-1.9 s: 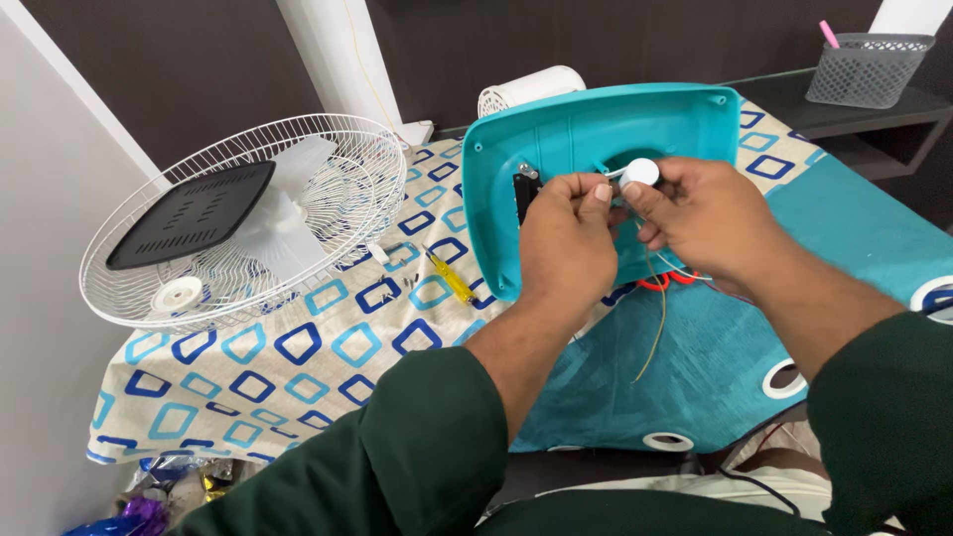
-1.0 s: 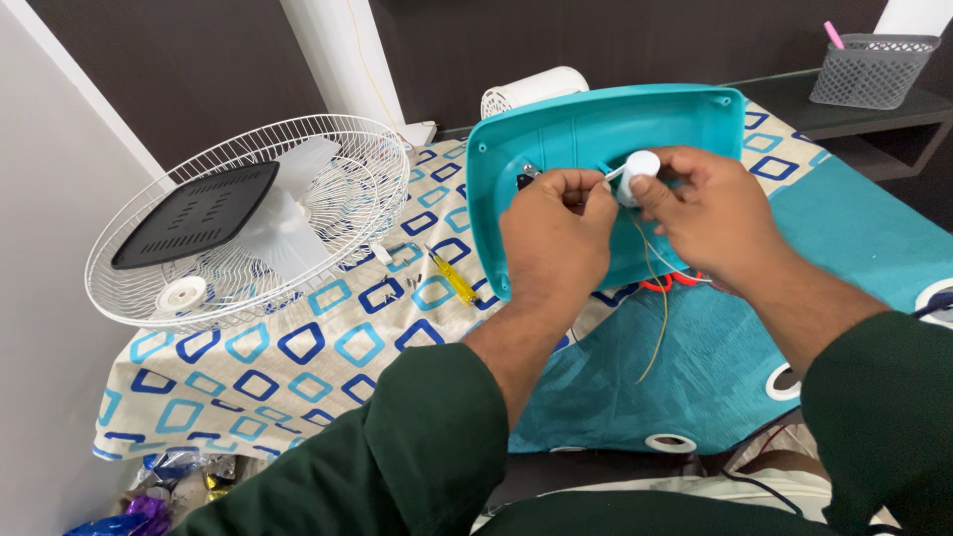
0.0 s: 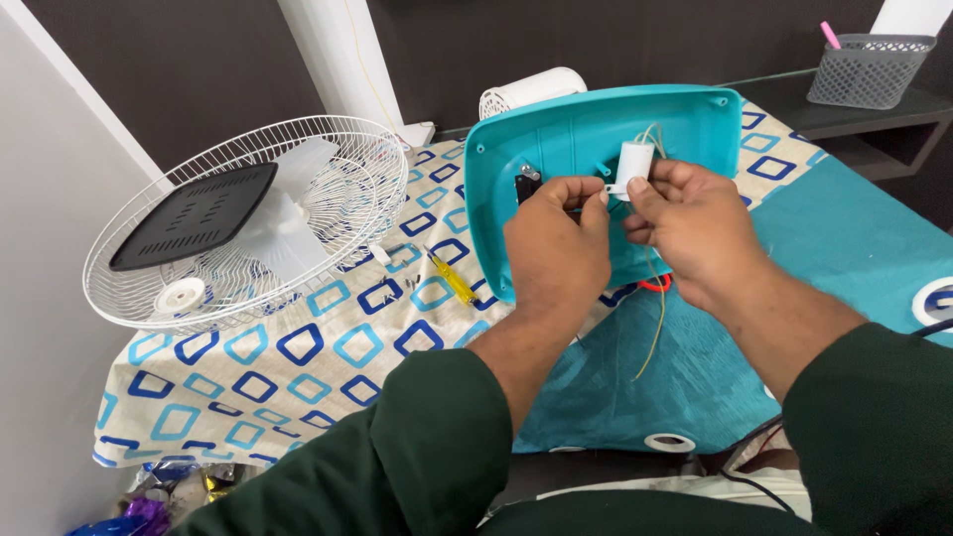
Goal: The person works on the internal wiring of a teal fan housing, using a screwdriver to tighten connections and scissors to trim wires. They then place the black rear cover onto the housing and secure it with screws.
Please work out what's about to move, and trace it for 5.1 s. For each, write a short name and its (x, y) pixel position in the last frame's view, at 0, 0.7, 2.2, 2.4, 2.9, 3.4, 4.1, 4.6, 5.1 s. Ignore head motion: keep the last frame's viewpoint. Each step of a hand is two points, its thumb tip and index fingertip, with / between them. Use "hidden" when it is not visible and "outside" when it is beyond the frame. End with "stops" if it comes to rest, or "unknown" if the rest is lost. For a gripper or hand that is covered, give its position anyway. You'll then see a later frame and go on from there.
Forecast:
right hand: (629, 181)/(623, 173) (626, 188)/(615, 191) (633, 189)/(616, 190) (634, 190)/(613, 195) (633, 188)/(615, 194) (633, 189)/(614, 195) (638, 189)/(630, 205) (621, 185)/(613, 168) (614, 186)/(603, 172)

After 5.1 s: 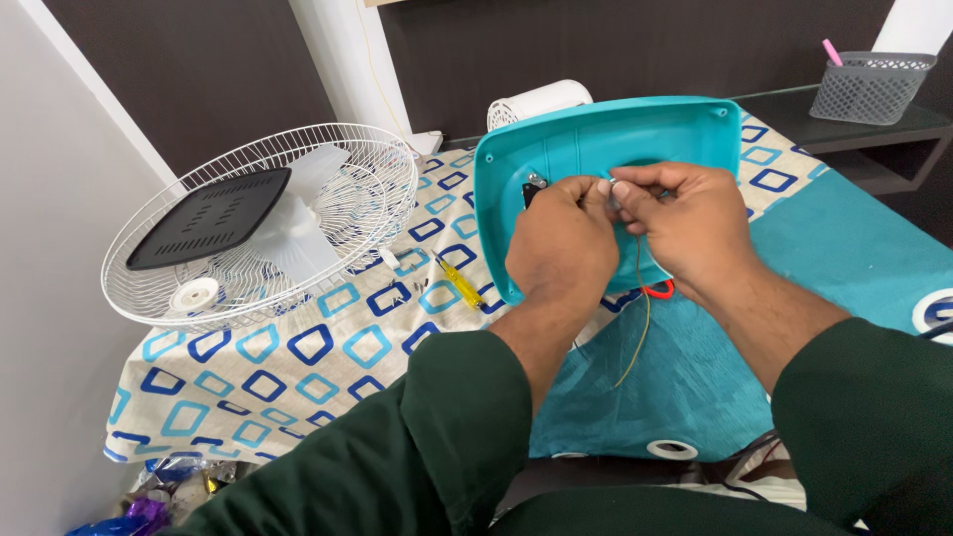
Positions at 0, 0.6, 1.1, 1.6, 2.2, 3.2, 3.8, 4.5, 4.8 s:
white cylindrical capacitor: hidden (601, 202) (600, 208) (601, 206) (611, 209) (630, 205) (631, 204) (625, 205) (623, 205)
yellow screwdriver: (459, 281) (459, 281) (449, 268) (481, 245) (625, 165) (610, 136) (680, 232) (660, 216) (666, 218)
teal fan housing: (599, 155) (599, 155) (599, 155) (599, 155) (629, 145) (624, 120) (631, 152) stops
left hand: (603, 184)/(605, 199) (460, 268)/(450, 242) (458, 280)/(426, 269) (517, 238)/(500, 254) (606, 186)/(598, 183) (611, 195)/(594, 151) (619, 185)/(623, 179) stops
right hand: (617, 192)/(607, 178) (615, 187)/(610, 176) (615, 195)/(609, 184) (618, 187)/(610, 179) (633, 186)/(616, 186) (607, 145)/(601, 146) (680, 249)/(657, 229) (682, 235)/(664, 223) (647, 231)/(655, 230)

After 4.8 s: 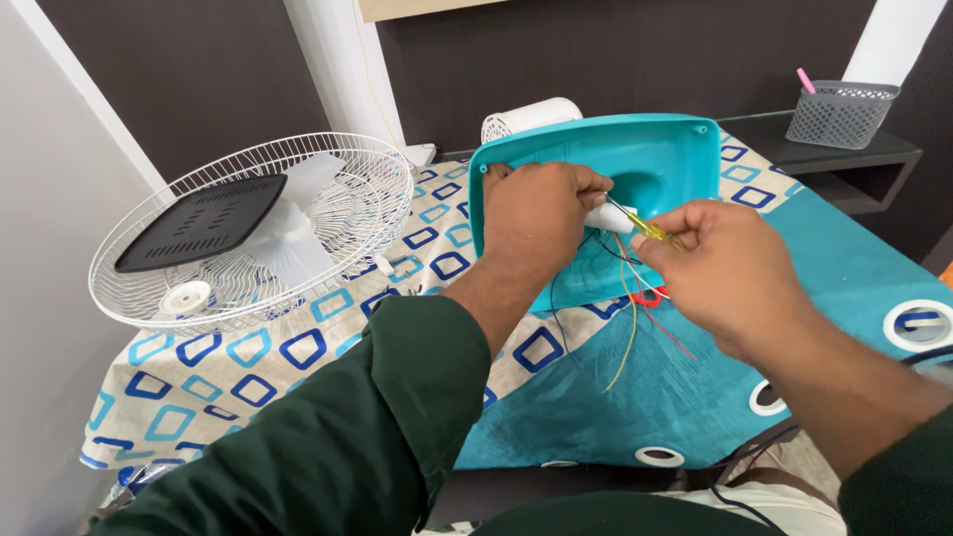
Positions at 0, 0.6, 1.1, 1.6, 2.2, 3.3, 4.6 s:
white cylindrical capacitor: (609, 217) (607, 218) (614, 210) (624, 195) (624, 199) stops
yellow screwdriver: (649, 229) (659, 248) (644, 239) (632, 233) (622, 229) (631, 230) (629, 225)
right hand: (632, 242)/(640, 242) (637, 223)/(641, 239) (629, 207)/(624, 234) (626, 203)/(615, 229) (634, 214)/(602, 225) (639, 194)/(617, 229) (640, 203)/(621, 224)

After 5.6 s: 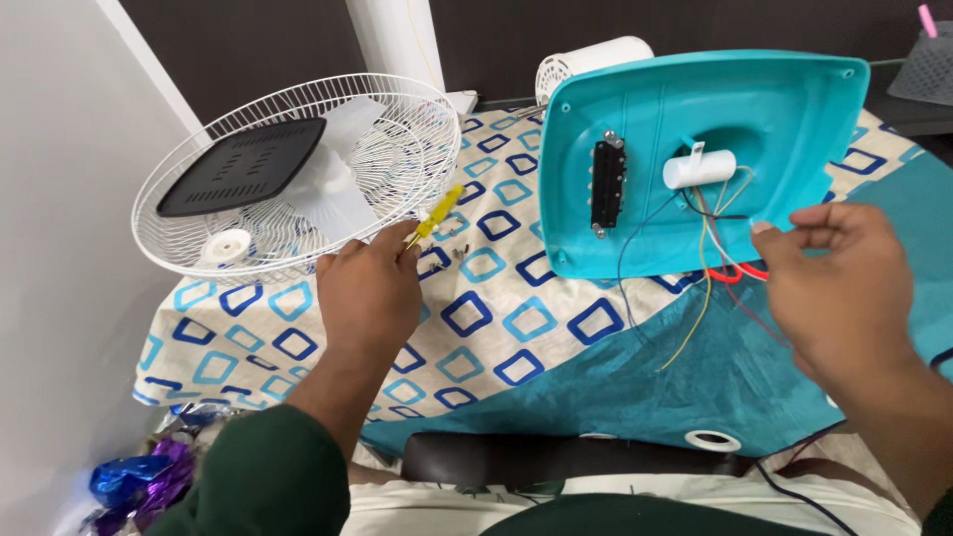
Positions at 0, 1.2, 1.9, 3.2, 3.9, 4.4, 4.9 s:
thin white wire: (716, 238) (716, 238) (663, 287) (683, 291) (684, 296) (632, 290) (669, 281)
left hand: (416, 250)/(415, 227) (610, 316)/(587, 261) (637, 298)/(652, 290) (612, 340)/(615, 323) (598, 281)/(610, 284) (617, 275)/(626, 287) (532, 224)/(533, 246)
right hand: (754, 231)/(793, 216) (748, 273)/(764, 249) (666, 278)/(632, 275) (702, 260)/(679, 267) (722, 255)/(757, 236) (626, 288)/(627, 278) (633, 247)/(631, 260)

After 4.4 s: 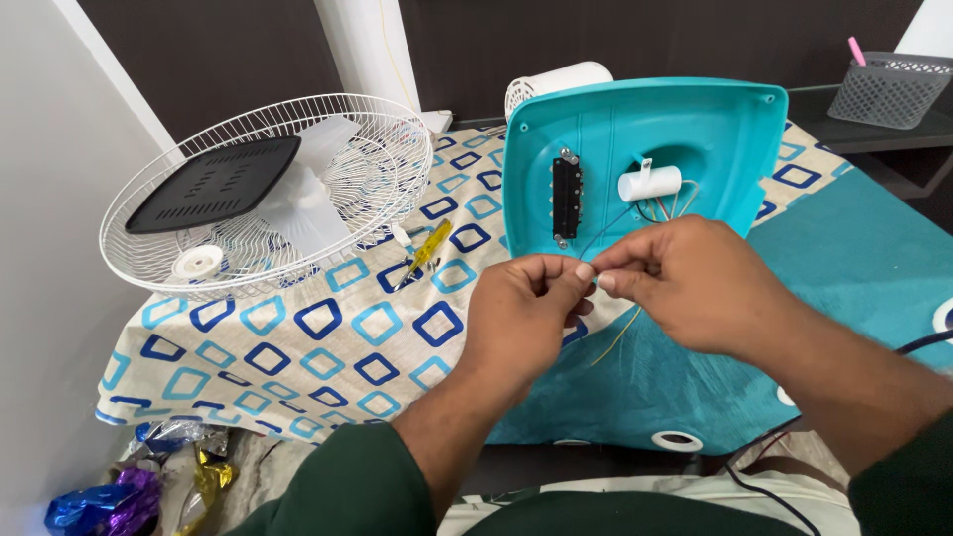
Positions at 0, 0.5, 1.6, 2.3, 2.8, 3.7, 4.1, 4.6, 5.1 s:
thin white wire: (599, 278) (638, 271) (604, 277) (571, 274) (571, 285) (570, 285) (575, 283) (629, 295) (623, 303)
left hand: (589, 269)/(598, 281) (508, 221)/(510, 242) (472, 207)/(481, 226) (565, 260)/(561, 263) (554, 274)/(556, 290) (544, 274)/(534, 294) (572, 266)/(557, 287) (565, 254)/(556, 308) (542, 258)/(546, 307)
right hand: (598, 281)/(600, 272) (605, 243)/(605, 256) (582, 239)/(582, 249) (574, 278)/(581, 283) (580, 280)/(585, 276) (587, 288)/(592, 276) (588, 295)/(597, 286) (712, 261)/(732, 258) (702, 311)/(718, 287)

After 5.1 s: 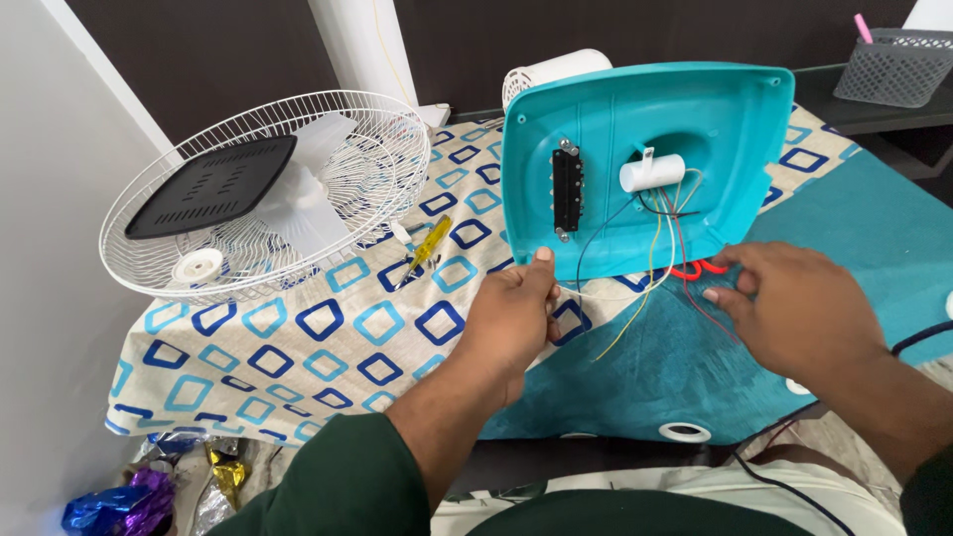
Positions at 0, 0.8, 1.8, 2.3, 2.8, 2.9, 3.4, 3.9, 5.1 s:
red-handled scissors: (695, 270) (698, 298) (503, 330) (527, 319) (569, 271) (574, 273) (660, 224) (657, 256) (749, 184)
thin white wire: (633, 292) (641, 315) (610, 307) (593, 239) (587, 245) (592, 247) (614, 259) (625, 250) (623, 242)
left hand: (549, 248)/(554, 298) (551, 244)/(589, 283) (493, 299)/(532, 297) (521, 279)/(566, 279) (555, 239)/(590, 231) (563, 238)/(596, 230) (574, 237)/(583, 229) (584, 213)/(602, 216) (597, 213)/(607, 222)
right hand: (713, 299)/(729, 274) (670, 307)/(729, 324) (627, 321)/(628, 308) (600, 271)/(611, 254) (611, 262)/(627, 241) (597, 300)/(602, 265) (671, 241)/(665, 213) (660, 279)/(657, 247) (745, 212)/(765, 180)

